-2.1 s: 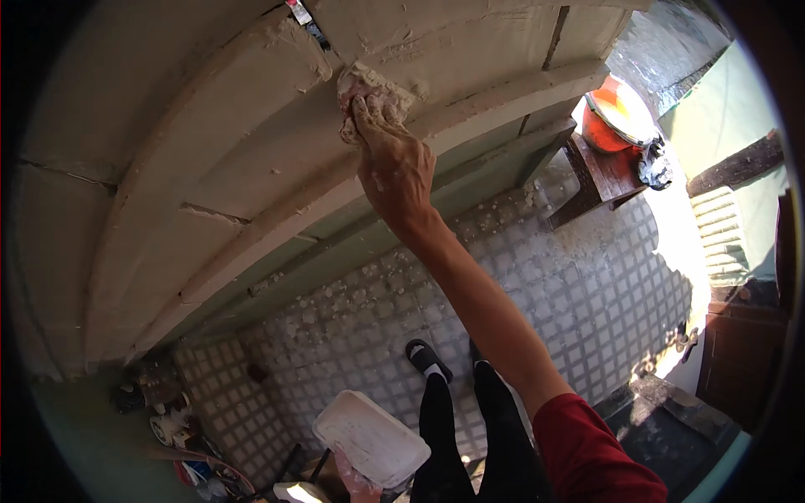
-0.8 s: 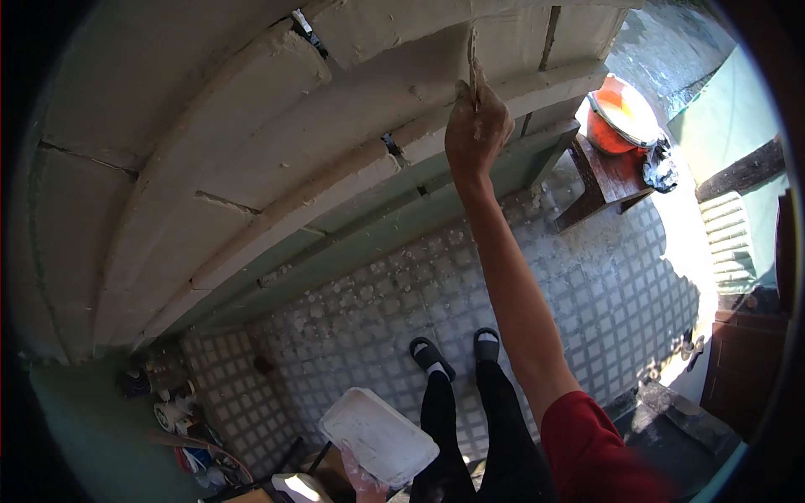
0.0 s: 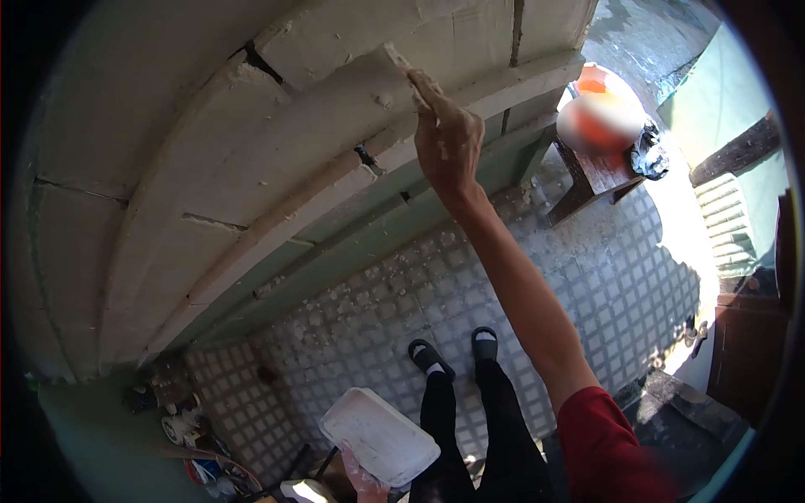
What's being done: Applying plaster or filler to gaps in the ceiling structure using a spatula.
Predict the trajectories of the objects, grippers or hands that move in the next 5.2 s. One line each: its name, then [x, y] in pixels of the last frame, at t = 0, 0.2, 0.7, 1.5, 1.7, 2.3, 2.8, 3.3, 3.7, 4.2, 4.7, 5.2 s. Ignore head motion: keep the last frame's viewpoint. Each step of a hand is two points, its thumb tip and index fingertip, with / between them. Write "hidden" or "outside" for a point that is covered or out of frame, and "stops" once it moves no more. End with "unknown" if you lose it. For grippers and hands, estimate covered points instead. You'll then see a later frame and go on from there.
plaster-covered spatula: [405, 70] [396, 76] [361, 110] [460, 31] [361, 112] [400, 72] [425, 75] [387, 97] [421, 50] [468, 64] [498, 64] [511, 66]
white plastic tray: [380, 436] [380, 436] [377, 435] [378, 435] [377, 432] [373, 434] [372, 434] [371, 434] [369, 436] [361, 440] [371, 435] [374, 434]
right hand: [417, 102]/[405, 74] [408, 102]/[401, 88] [396, 121]/[379, 101] [465, 66]/[456, 45] [388, 130]/[366, 107] [432, 110]/[422, 84] [445, 110]/[437, 95] [420, 123]/[405, 94] [427, 88]/[421, 74] [472, 72]/[470, 76] [495, 90]/[496, 66] [504, 81]/[502, 71]

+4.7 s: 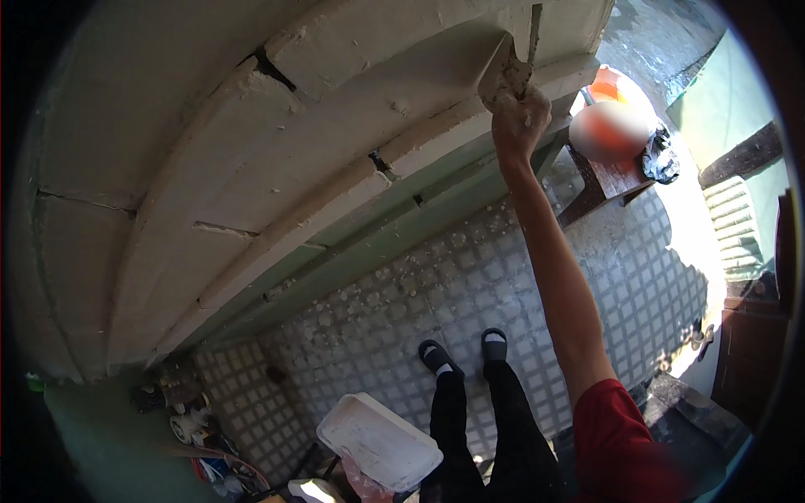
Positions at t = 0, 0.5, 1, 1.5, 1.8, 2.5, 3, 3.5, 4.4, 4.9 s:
plaster-covered spatula: [504, 73] [517, 74] [486, 99] [481, 104] [439, 70] [399, 99] [423, 62] [489, 40] [507, 80] [470, 97]
right hand: [501, 100]/[502, 76] [510, 90]/[508, 79] [469, 122]/[469, 100] [475, 126]/[472, 114] [444, 108]/[443, 104] [430, 119]/[429, 107] [439, 100]/[428, 74] [478, 72]/[479, 62] [500, 100]/[501, 83] [472, 123]/[470, 101]

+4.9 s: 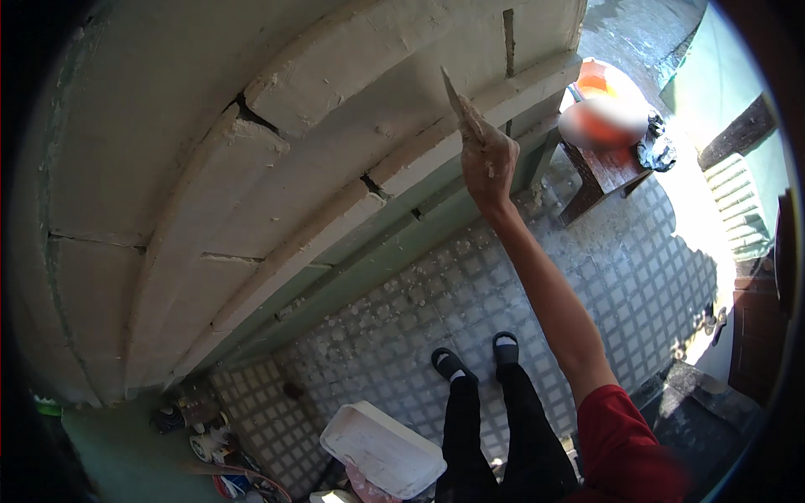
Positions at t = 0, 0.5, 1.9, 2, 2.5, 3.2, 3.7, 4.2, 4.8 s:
plaster-covered spatula: [462, 108] [417, 131] [430, 136] [435, 135] [447, 85] [401, 138] [381, 166] [496, 94] [427, 135]
white plastic tray: [382, 450] [379, 453] [380, 451] [379, 450] [380, 458] [385, 460] [368, 465] stops
left hand: [343, 461]/[362, 440] [342, 466]/[352, 443] [338, 465]/[350, 442] [337, 464]/[349, 441] [343, 471]/[356, 450] [351, 476]/[356, 450] [335, 476]/[345, 453] stops
right hand: [465, 133]/[461, 111] [438, 147]/[437, 135] [442, 156]/[423, 136] [449, 155]/[435, 134] [454, 118]/[454, 94] [416, 162]/[402, 138] [409, 182]/[387, 161] [489, 112]/[506, 104] [444, 157]/[431, 130]

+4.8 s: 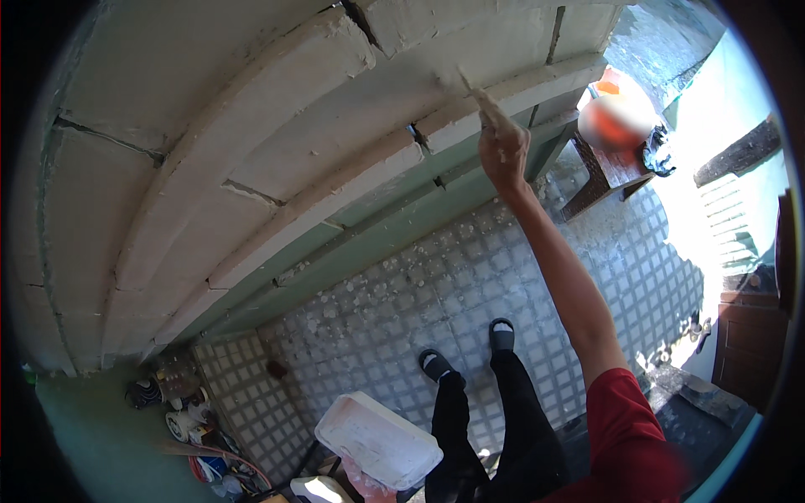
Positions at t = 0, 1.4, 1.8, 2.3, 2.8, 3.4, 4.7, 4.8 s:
plaster-covered spatula: [478, 97] [530, 53] [438, 92] [523, 47] [403, 109] [471, 58] [352, 473] [342, 469]
white plastic tray: [379, 440] hidden hidden hidden hidden [335, 439] [345, 414] [340, 417]
right hand: [490, 119]/[483, 93] [526, 70]/[534, 59] [475, 114]/[462, 83] [521, 66]/[526, 40] [432, 134]/[409, 101] [476, 98]/[471, 54] [373, 495]/[362, 455] [358, 488]/[347, 448]

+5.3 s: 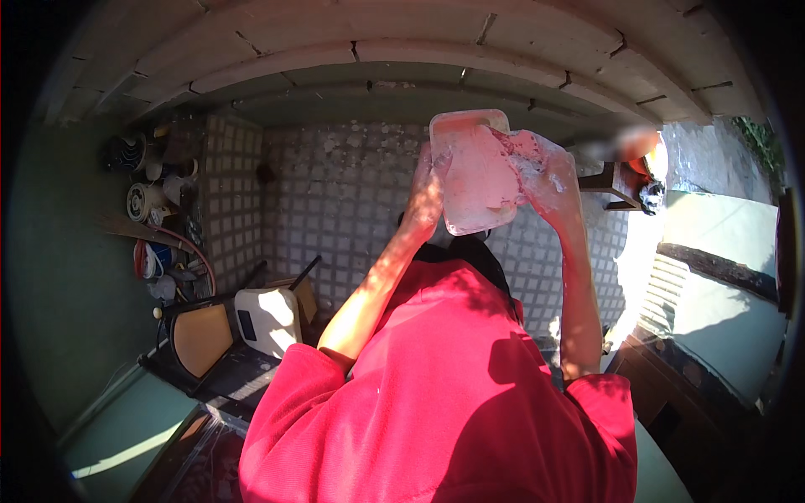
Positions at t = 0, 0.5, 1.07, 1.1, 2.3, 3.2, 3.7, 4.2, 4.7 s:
plaster-covered spatula: [498, 167] [479, 173] [501, 162] [503, 162] [557, 138] [560, 56] [549, 45] [492, 34] [596, 69]
white plastic tray: [470, 171] [468, 171] [489, 162] [492, 162] [503, 146] [386, 197] [377, 199] [376, 198] [386, 213]
left hand: [443, 152]/[450, 141] [444, 144]/[454, 141] [468, 131]/[471, 134] [469, 129]/[471, 133] [472, 118]/[484, 125] [362, 182]/[369, 178] [353, 186]/[363, 179] [345, 190]/[364, 179] [362, 197]/[372, 193]
right hand: [514, 158]/[513, 146] [501, 164]/[498, 153] [516, 157]/[509, 149] [518, 156]/[511, 148] [568, 138]/[556, 126] [555, 63]/[563, 59] [531, 45]/[532, 42] [484, 51]/[494, 36] [583, 81]/[600, 71]

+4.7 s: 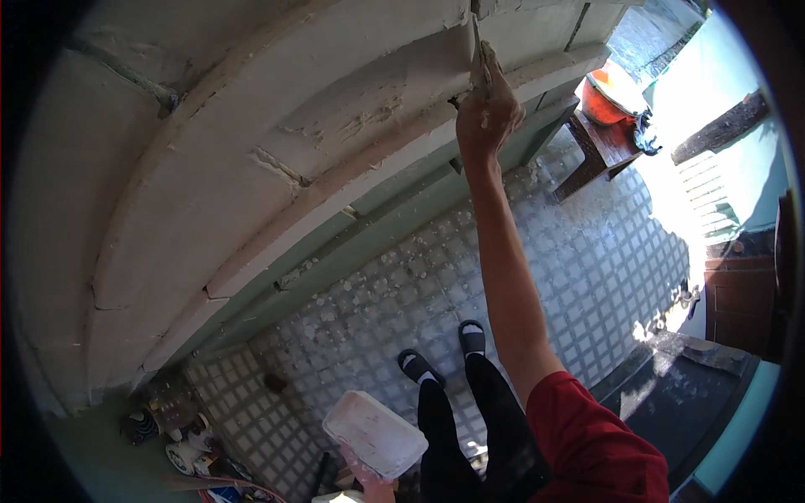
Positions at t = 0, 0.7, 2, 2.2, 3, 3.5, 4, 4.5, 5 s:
plaster-covered spatula: [479, 53] [458, 56] [394, 107] [480, 70] [424, 119] [379, 112] [495, 76] [438, 94] [399, 122]
right hand: [480, 92]/[488, 51] [455, 99]/[458, 59] [421, 135]/[411, 96] [468, 111]/[467, 69] [430, 151]/[419, 116] [409, 117]/[402, 101] [494, 94]/[494, 75] [454, 123]/[447, 85] [428, 149]/[408, 111]

